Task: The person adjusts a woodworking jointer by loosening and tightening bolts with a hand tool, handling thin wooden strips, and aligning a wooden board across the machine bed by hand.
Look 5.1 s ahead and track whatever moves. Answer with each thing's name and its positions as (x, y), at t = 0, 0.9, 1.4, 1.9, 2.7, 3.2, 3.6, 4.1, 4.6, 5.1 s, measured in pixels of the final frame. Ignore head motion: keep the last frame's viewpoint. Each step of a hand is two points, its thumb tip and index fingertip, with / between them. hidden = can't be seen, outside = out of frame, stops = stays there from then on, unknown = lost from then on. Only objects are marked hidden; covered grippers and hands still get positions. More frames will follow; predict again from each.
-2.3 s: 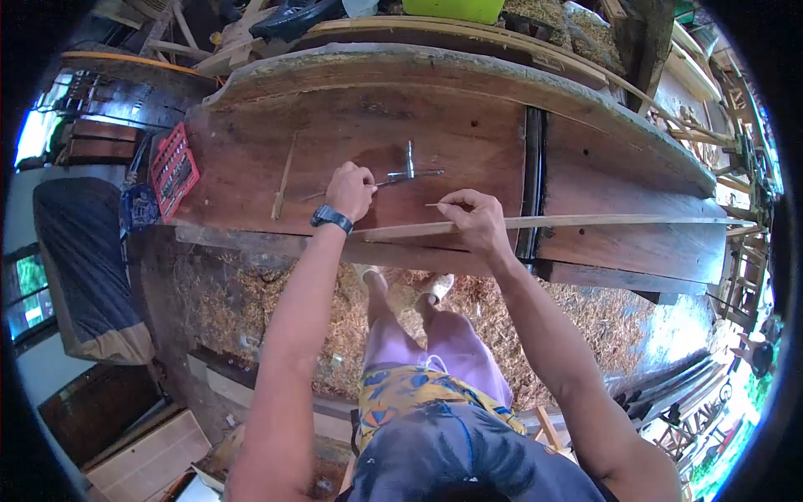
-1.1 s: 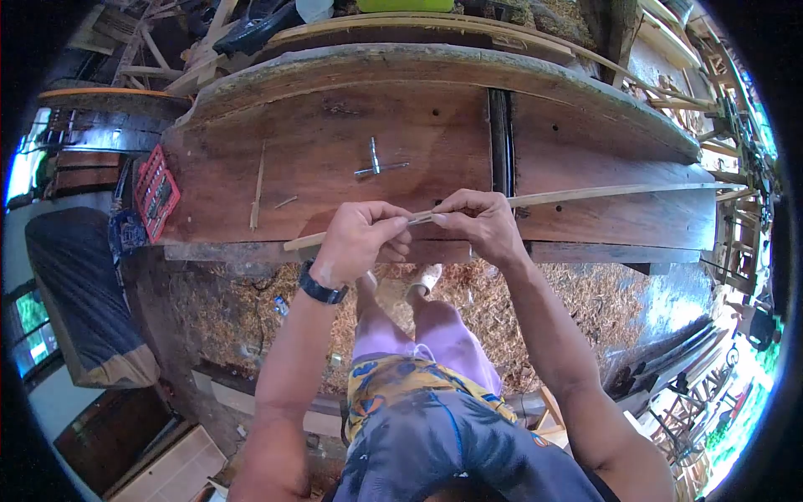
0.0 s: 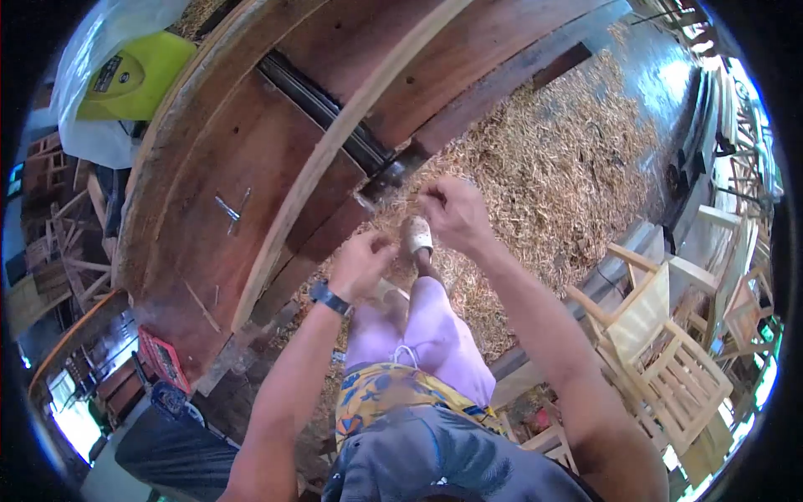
short thin wooden sliver: hidden hidden hidden hidden (350, 192) (349, 193) (351, 193) (350, 197) (352, 266) (358, 358)
left hand: (389, 249)/(388, 239) (377, 219)/(376, 216) (374, 218)/(373, 210) (372, 212)/(371, 197) (370, 209)/(376, 207) (370, 208)/(376, 203) (372, 209)/(367, 204) (368, 208)/(366, 205) (372, 255)/(349, 250) (361, 358)/(361, 348)
right hand: (424, 198)/(427, 195) (353, 194)/(353, 187) (353, 190)/(356, 182) (350, 187)/(347, 179) (351, 183)/(346, 174) (349, 187)/(347, 179) (353, 183)/(346, 176) (350, 189)/(347, 179) (366, 227)/(366, 226) (365, 363)/(350, 359)

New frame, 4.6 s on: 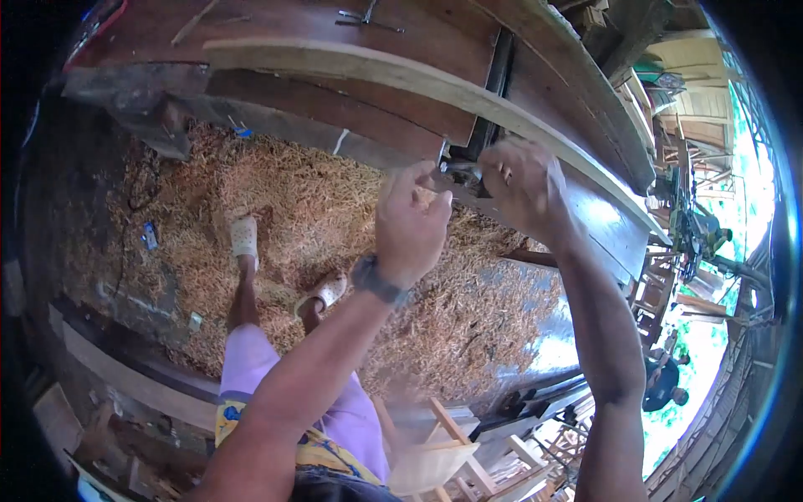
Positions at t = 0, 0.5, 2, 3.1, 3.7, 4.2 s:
short thin wooden sliver: (444, 165) (420, 227) (470, 21) hidden hidden hidden
left hand: (442, 185)/(433, 157) (400, 234)/(415, 224) outside stops
right hand: (492, 166)/(492, 166) (447, 241)/(448, 213) (468, 24)/(474, 22) (458, 21)/(466, 15) (370, 95)/(370, 91) (329, 87)/(331, 78)

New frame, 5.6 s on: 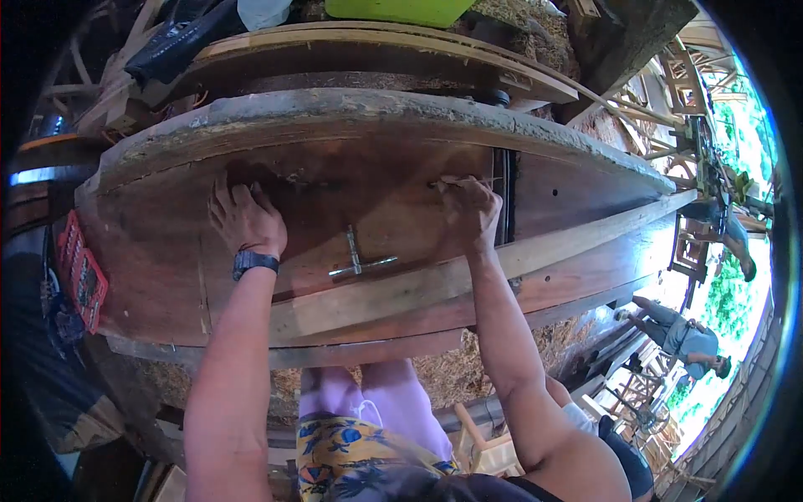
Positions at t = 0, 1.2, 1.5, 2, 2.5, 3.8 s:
long thin wooden splinter: (462, 182) (510, 259) (530, 269) (514, 302) (460, 318) (451, 181)
left hand: (254, 186)/(242, 186) (420, 278)/(424, 260) (474, 308)/(476, 292) (492, 335)/(488, 330) (449, 327)/(442, 321) (257, 208)/(226, 201)
right hand: (445, 189)/(449, 182) (474, 269)/(473, 261) (498, 290)/(495, 281) (503, 314)/(500, 306) (472, 321)/(466, 311) (442, 182)/(443, 177)

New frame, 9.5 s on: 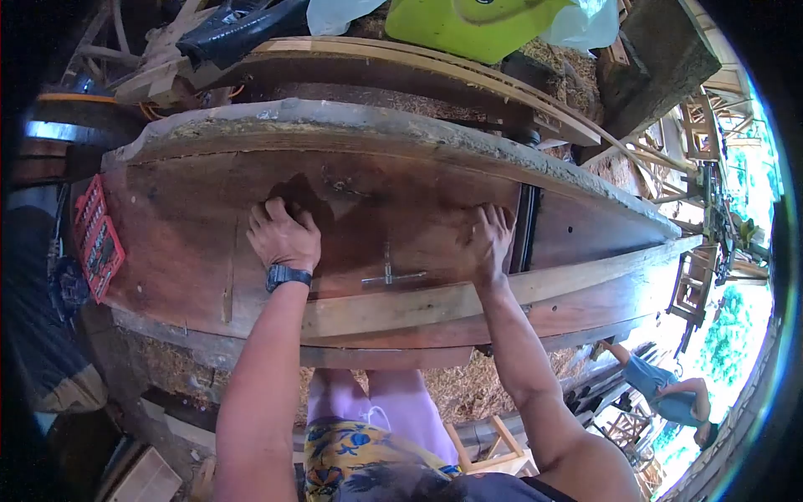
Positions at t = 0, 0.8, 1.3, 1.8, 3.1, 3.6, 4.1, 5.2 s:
long thin wooden splinter: hidden hidden (487, 209) (477, 211) (475, 236) hidden hidden (479, 206)
right hand: (467, 227)/(472, 212) (464, 218)/(478, 199) (491, 209)/(487, 201) (475, 213)/(475, 200) (474, 223)/(474, 219) (476, 214)/(478, 209) (471, 219)/(482, 199) (488, 210)/(491, 211)

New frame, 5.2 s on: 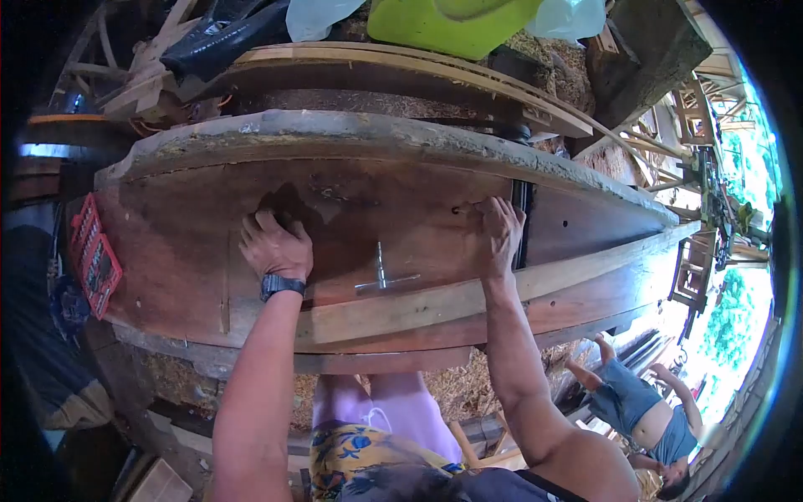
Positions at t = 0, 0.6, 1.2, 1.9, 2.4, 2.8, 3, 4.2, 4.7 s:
right hand: (479, 210)/(482, 210) (470, 212)/(481, 194) (464, 215)/(469, 192) (468, 219)/(473, 200) (482, 208)/(487, 213) (483, 207)/(483, 207) (474, 213)/(478, 208) (484, 221)/(476, 201) (475, 202)/(474, 204)

